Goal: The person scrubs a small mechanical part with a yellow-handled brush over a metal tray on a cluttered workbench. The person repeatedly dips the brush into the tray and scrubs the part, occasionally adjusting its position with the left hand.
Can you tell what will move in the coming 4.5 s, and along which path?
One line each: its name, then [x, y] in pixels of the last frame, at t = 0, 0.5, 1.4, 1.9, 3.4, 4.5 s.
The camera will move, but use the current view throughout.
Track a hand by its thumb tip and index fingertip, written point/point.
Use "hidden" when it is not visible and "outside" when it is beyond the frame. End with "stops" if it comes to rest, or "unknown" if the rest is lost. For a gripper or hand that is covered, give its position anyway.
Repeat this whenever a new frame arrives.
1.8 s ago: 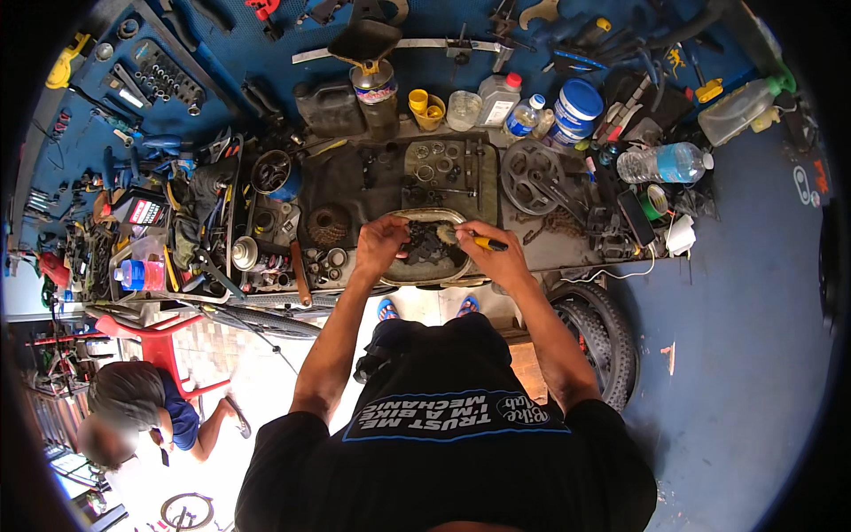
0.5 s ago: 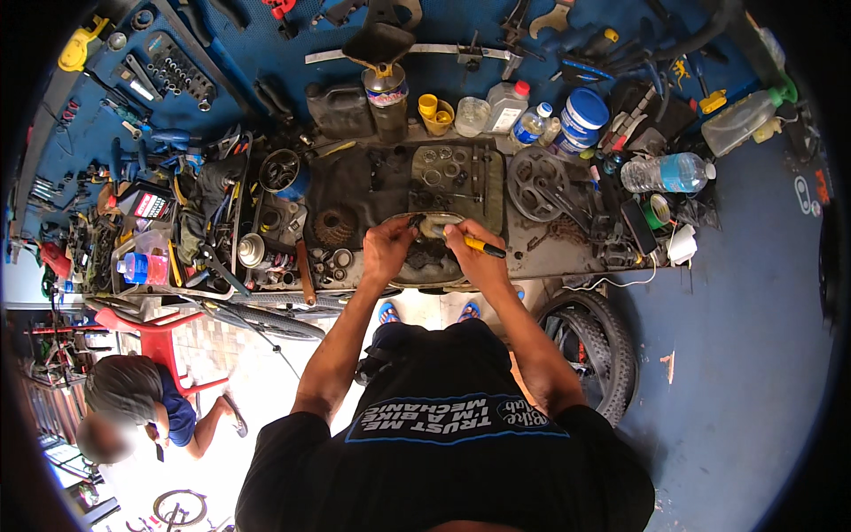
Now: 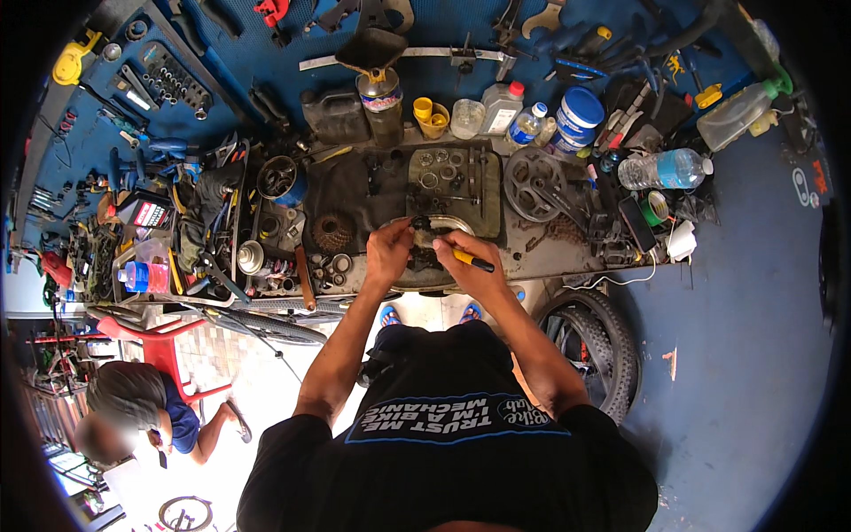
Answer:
yellow-handled brush: [456, 253] [460, 253] [459, 244] [460, 248] [489, 264] [476, 260]
small black metal part: [419, 223] [419, 227] [419, 225] [414, 232] [377, 186] hidden
left hand: [410, 229]/[409, 219] [412, 235]/[409, 223] [411, 241]/[416, 215] [411, 242]/[413, 221] [378, 185]/[378, 182] [410, 267]/[411, 254]
right hand: [438, 239]/[444, 242] [444, 250]/[450, 243] [439, 240]/[441, 238] [441, 238]/[449, 236] [475, 255]/[480, 262] [461, 251]/[467, 253]

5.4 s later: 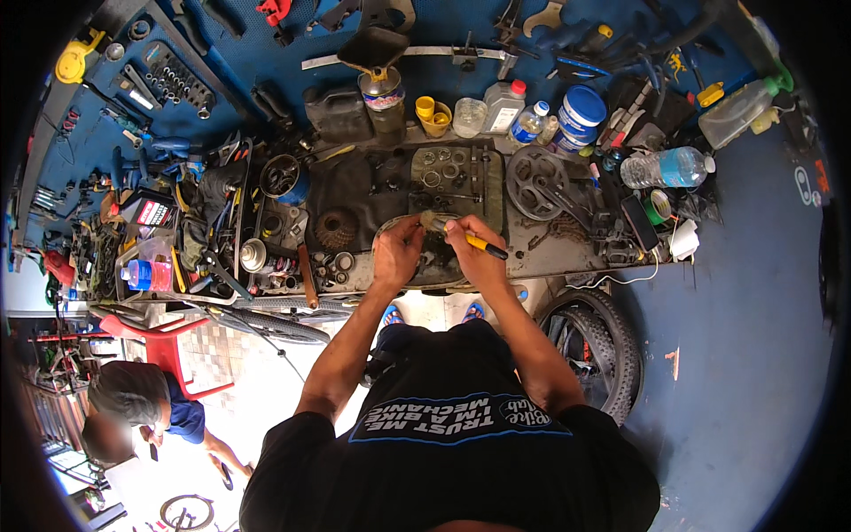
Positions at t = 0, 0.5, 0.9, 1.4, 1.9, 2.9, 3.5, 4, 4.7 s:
yellow-handled brush: [465, 237] [461, 248] [462, 248] [468, 253] [472, 254] [464, 245] [469, 243] [460, 242] [477, 246]
left hand: [419, 230]/[415, 216] [415, 235]/[414, 222] [419, 243]/[418, 229] [418, 243]/[420, 230] [417, 244]/[425, 233] [414, 235]/[412, 227] [414, 233]/[414, 228] [414, 228]/[409, 220] [415, 224]/[413, 215]
right hand: [448, 225]/[454, 236] [445, 241]/[453, 237] [447, 246]/[456, 240] [450, 255]/[456, 247] [456, 257]/[460, 248] [445, 239]/[449, 234] [453, 238]/[455, 233] [443, 237]/[447, 231] [460, 239]/[461, 240]

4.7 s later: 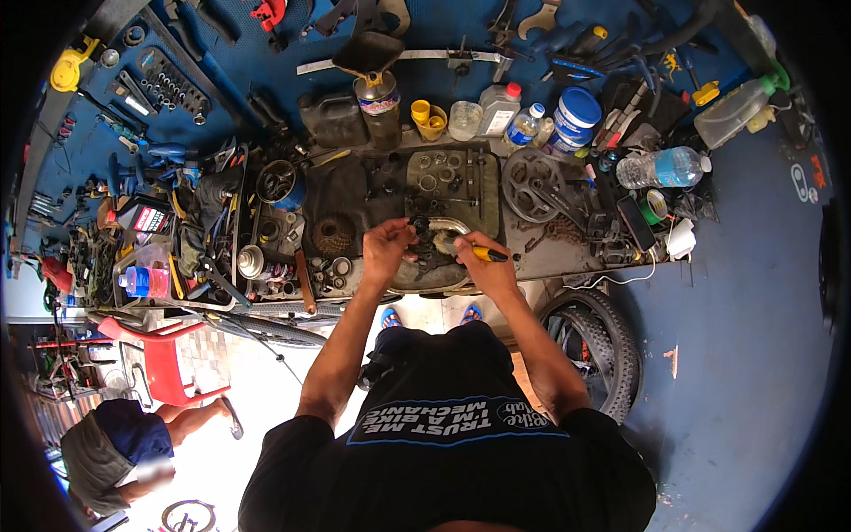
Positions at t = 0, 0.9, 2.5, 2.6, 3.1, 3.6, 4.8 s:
yellow-handled brush: [473, 250] [445, 254] [464, 249] [463, 247] [460, 256] [461, 258] [470, 258]
left hand: [411, 229]/[409, 220] [415, 244]/[410, 237] [409, 239]/[406, 232] [409, 238]/[406, 230] [408, 231]/[404, 221] [410, 236]/[407, 230] [419, 245]/[419, 224]
right hand: [456, 243]/[458, 244] [428, 253]/[430, 240] [444, 250]/[447, 236] [443, 249]/[446, 235] [444, 248]/[447, 240] [447, 263]/[447, 247] [461, 263]/[463, 252]

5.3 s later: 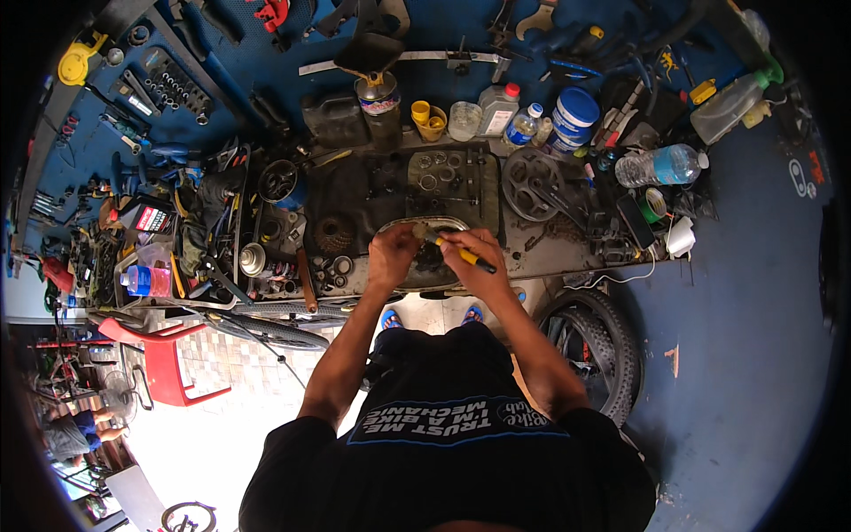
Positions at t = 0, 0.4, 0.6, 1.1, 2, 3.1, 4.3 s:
yellow-handled brush: [457, 250] [470, 249] [469, 254] [492, 269] [488, 256] [468, 260] [457, 247]
small dark metal nut: hidden hidden hidden hidden hidden [411, 253] [408, 232]
left hand: [417, 240]/[409, 226] [417, 234]/[411, 220] [418, 233]/[415, 218] [434, 240]/[437, 231] [422, 263]/[427, 242] [402, 263]/[411, 253] [416, 243]/[409, 223]
right hand: [445, 248]/[446, 235] [453, 240]/[454, 242] [454, 249]/[455, 247] [482, 265]/[485, 261] [476, 255]/[478, 248] [459, 262]/[463, 254] [443, 252]/[443, 237]

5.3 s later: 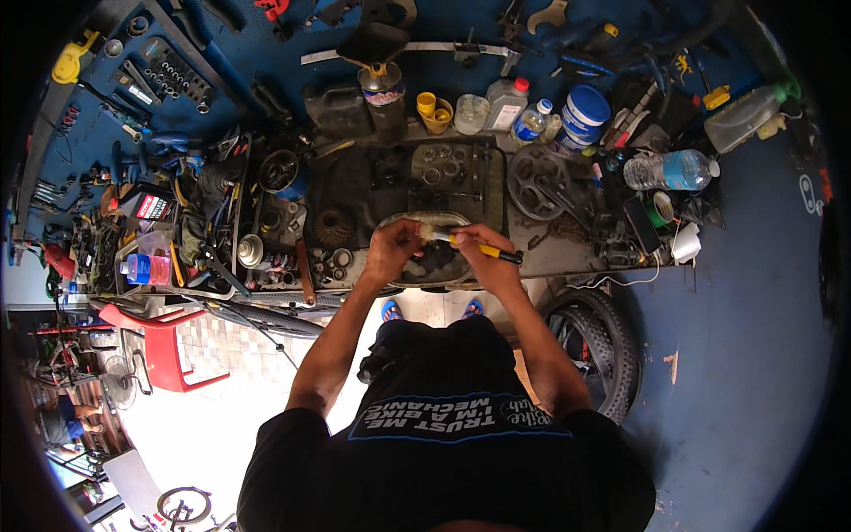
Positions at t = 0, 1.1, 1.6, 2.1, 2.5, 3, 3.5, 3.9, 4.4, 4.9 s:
yellow-handled brush: [472, 245] [466, 261] [468, 247] [472, 246] [473, 256] [478, 241] [470, 247] [472, 246] [468, 261] [466, 250]
right hand: [455, 241]/[455, 238] [456, 258]/[461, 250] [447, 244]/[452, 239] [455, 242]/[460, 240] [459, 257]/[463, 244] [456, 235]/[463, 241] [452, 237]/[459, 240] [455, 236]/[462, 239] [455, 262]/[462, 246] [452, 238]/[455, 238]

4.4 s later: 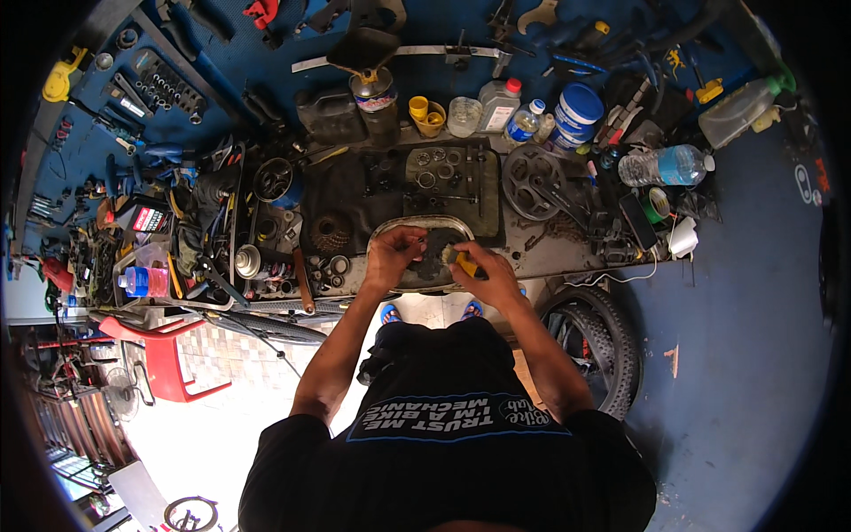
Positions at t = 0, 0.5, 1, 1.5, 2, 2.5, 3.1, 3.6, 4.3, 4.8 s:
yellow-handled brush: [464, 263] [462, 253] [476, 250] [486, 265] [484, 264] [472, 259] [473, 261] [472, 262] [461, 248] [465, 251]
small dark metal nut: [422, 241] [419, 241] [421, 244] [425, 234] [370, 187] hidden hidden hidden hidden hidden
left hand: [421, 247]/[421, 233] [417, 245]/[419, 230] [417, 248]/[419, 236] [423, 241]/[425, 235] [367, 193]/[371, 180] [412, 278]/[426, 256] [388, 275]/[398, 262] [394, 264]/[401, 255] [411, 243]/[413, 243] [414, 243]/[412, 242]
right hand: [452, 265]/[458, 249] [448, 242]/[450, 242] [459, 243]/[464, 244] [471, 259]/[475, 257] [470, 258]/[475, 255] [458, 254]/[462, 249] [459, 256]/[464, 249] [458, 259]/[462, 250] [442, 244]/[445, 243] [449, 245]/[454, 246]

